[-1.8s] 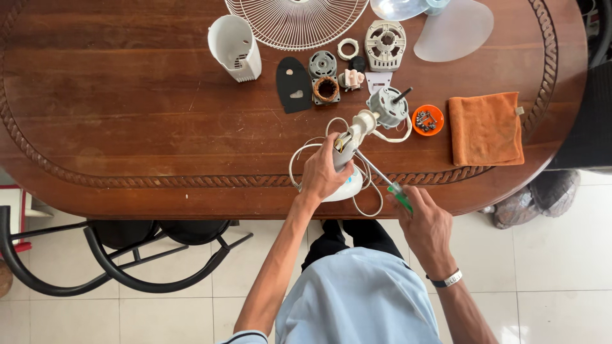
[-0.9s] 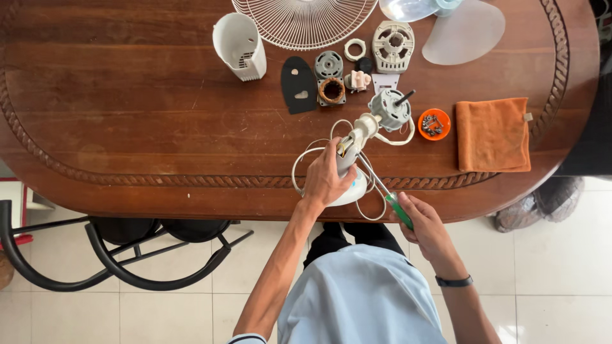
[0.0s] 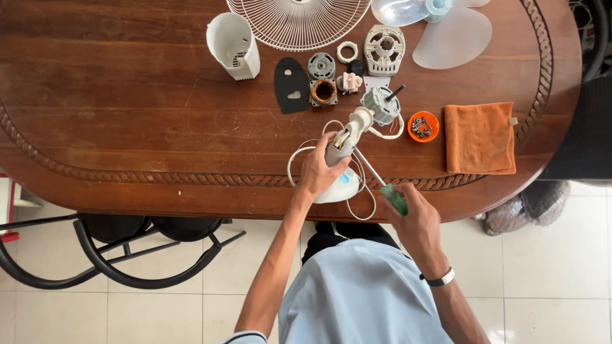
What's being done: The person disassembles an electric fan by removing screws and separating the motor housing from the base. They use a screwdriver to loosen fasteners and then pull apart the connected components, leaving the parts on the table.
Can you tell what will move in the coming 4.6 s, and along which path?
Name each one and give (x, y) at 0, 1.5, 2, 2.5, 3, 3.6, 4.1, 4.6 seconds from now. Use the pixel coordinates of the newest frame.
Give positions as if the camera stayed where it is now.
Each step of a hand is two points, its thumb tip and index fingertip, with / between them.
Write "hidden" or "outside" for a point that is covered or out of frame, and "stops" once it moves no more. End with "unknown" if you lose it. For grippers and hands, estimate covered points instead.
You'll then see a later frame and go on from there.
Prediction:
white fan stand with motor and cord: (345, 143) (351, 140) (359, 141) (356, 141) (356, 139) (357, 143) (361, 139) (360, 138)
green-handled screwdriver: (382, 183) (399, 169) (408, 166) (406, 170) (404, 169) (403, 173) (407, 170) (411, 165)
left hand: (350, 159)/(337, 134) (355, 157)/(340, 128) (363, 158)/(347, 127) (361, 158)/(344, 131) (361, 157)/(346, 130) (361, 160)/(345, 132) (365, 156)/(351, 129) (364, 154)/(351, 129)
right hand: (382, 200)/(396, 191) (405, 181)/(413, 174) (415, 181)/(424, 171) (410, 187)/(421, 172) (415, 170)/(410, 180) (419, 173)/(412, 182) (419, 179)/(422, 179) (418, 178)/(427, 170)

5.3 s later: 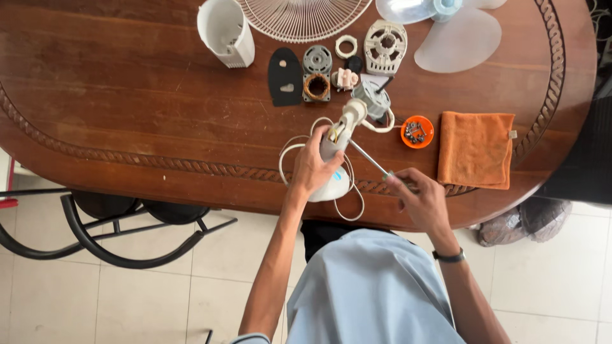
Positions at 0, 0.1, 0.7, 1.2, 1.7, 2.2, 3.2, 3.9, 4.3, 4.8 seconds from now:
white fan stand with motor and cord: (338, 137) (338, 137) (332, 132) (321, 127) (324, 127) (326, 126) (342, 143) (331, 165) (331, 167) (327, 174)
green-handled screwdriver: (382, 171) (378, 176) (397, 178) (384, 163) (385, 169) stops
small metal screw: hidden hidden hidden hidden hidden hidden (374, 131) (344, 142) (326, 148) (321, 165)
left hand: (343, 154)/(331, 129) (342, 154)/(331, 128) (340, 144)/(325, 125) (330, 136)/(315, 118) (333, 134)/(315, 118) (336, 138)/(319, 120) (354, 150)/(331, 143) (348, 172)/(318, 154) (346, 177)/(321, 154) (337, 194)/(320, 161)
right hand: (390, 182)/(392, 182) (390, 178)/(384, 190) (395, 192)/(406, 191) (382, 179)/(394, 176) (399, 140)/(407, 138) (396, 131)/(404, 128) (378, 138)/(379, 130) (325, 147)/(322, 138) (332, 151)/(330, 145) (327, 169)/(327, 164)

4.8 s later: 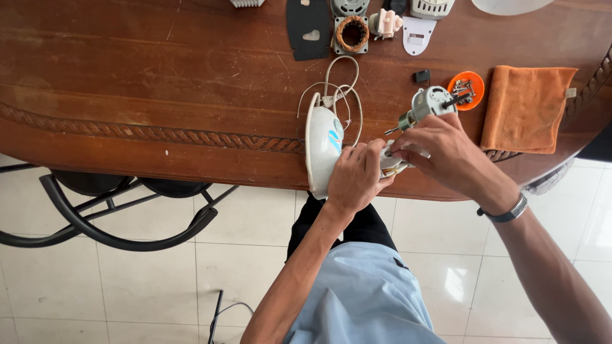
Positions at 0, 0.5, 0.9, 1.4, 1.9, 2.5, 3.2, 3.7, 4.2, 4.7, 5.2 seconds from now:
white fan stand with motor and cord: (387, 158) (386, 163) (386, 163) (387, 163) (393, 152) (365, 122) (365, 126) (364, 131) (371, 133) (378, 132) (376, 131)
green-handled screwdriver: (449, 145) (449, 145) (449, 145) (449, 145) (449, 145) (431, 138) (426, 186) (439, 195) (450, 190) (460, 186) (462, 182)
left hand: (395, 179)/(382, 144) (391, 181)/(381, 146) (391, 181)/(381, 147) (392, 182)/(383, 150) (393, 171)/(390, 149) (383, 135)/(357, 115) (377, 144)/(355, 120) (380, 148)/(355, 126) (386, 149)/(359, 126) (392, 147)/(364, 126) (391, 147)/(364, 125)
right hand: (399, 159)/(396, 152) (392, 168)/(391, 160) (397, 170)/(390, 153) (397, 171)/(392, 151) (468, 165)/(471, 162) (431, 151)/(443, 148) (427, 197)/(439, 181) (439, 203)/(450, 185) (449, 196)/(457, 177) (460, 191)/(466, 173) (465, 194)/(476, 177)

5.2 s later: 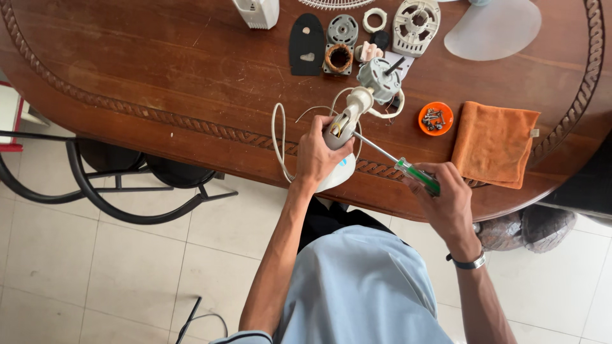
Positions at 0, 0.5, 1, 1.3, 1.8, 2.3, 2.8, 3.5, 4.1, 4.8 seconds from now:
right hand: (408, 184)/(419, 171) (412, 180)/(427, 170) (413, 178)/(419, 175) (412, 184)/(422, 170) (413, 181)/(421, 169) (414, 182)/(425, 169) (415, 181)/(427, 171) (419, 176)/(419, 172) (417, 169)/(409, 174) (409, 178)/(429, 158)

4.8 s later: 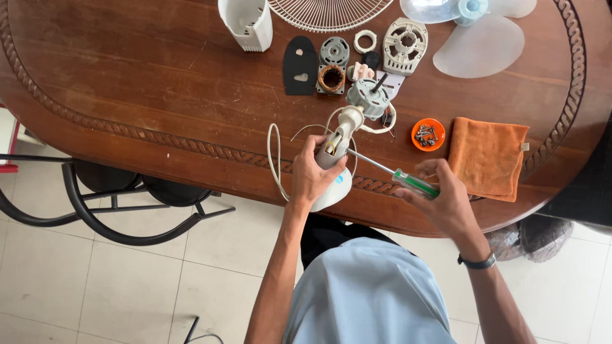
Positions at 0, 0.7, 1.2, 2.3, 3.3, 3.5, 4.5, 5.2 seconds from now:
white fan stand with motor and cord: (337, 144) (338, 146) (339, 143) (343, 144) (342, 137) (342, 139) (340, 137) (340, 130)
green-handled screwdriver: (394, 173) (393, 175) (392, 176) (394, 175) (392, 174) (393, 172) (386, 177) (433, 187)
left hand: (347, 159)/(330, 140) (349, 159)/(332, 141) (349, 158)/(332, 139) (352, 157)/(336, 138) (350, 153)/(335, 134) (351, 153)/(335, 135) (350, 149)/(331, 133) (353, 142)/(330, 125)
right hand: (401, 193)/(419, 173) (400, 193)/(408, 177) (396, 192)/(406, 178) (411, 174)/(401, 186) (395, 187)/(399, 183) (398, 187)/(406, 175) (399, 183)/(396, 187) (435, 201)/(436, 200)

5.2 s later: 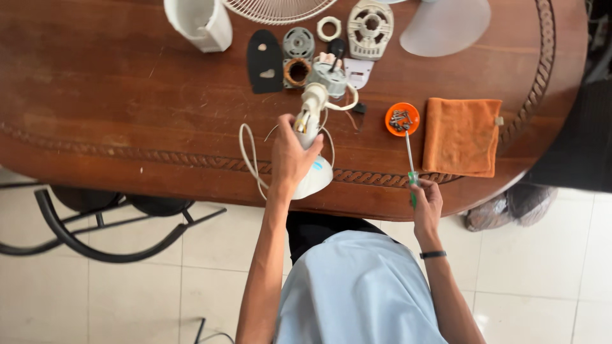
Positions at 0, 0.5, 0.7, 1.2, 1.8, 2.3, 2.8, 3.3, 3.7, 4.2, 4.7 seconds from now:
white fan stand with motor and cord: (308, 125) (311, 129) (318, 130) (329, 136) (333, 139) (327, 142) (326, 144) (327, 145) (329, 146) (326, 150) (324, 154)
green-handled screwdriver: (411, 170) (439, 138) (435, 134) (435, 141) stops
left hand: (323, 137)/(297, 121) (325, 139)/(301, 123) (331, 141)/(307, 125) (342, 146)/(317, 127) (348, 154)/(324, 135) (338, 153)/(318, 135) (338, 162)/(317, 141) (340, 169)/(321, 149) (335, 170)/(320, 155) (337, 178)/(321, 164) (336, 179)/(318, 168)
right hand: (414, 184)/(416, 183) (429, 151)/(438, 153) (426, 151)/(437, 150) (404, 139)/(407, 135) (331, 145)/(333, 135) (327, 160)/(329, 153) (326, 158)/(327, 149) (323, 158)/(331, 156) (326, 161)/(330, 154) (324, 170)/(327, 162) (323, 175)/(326, 167)

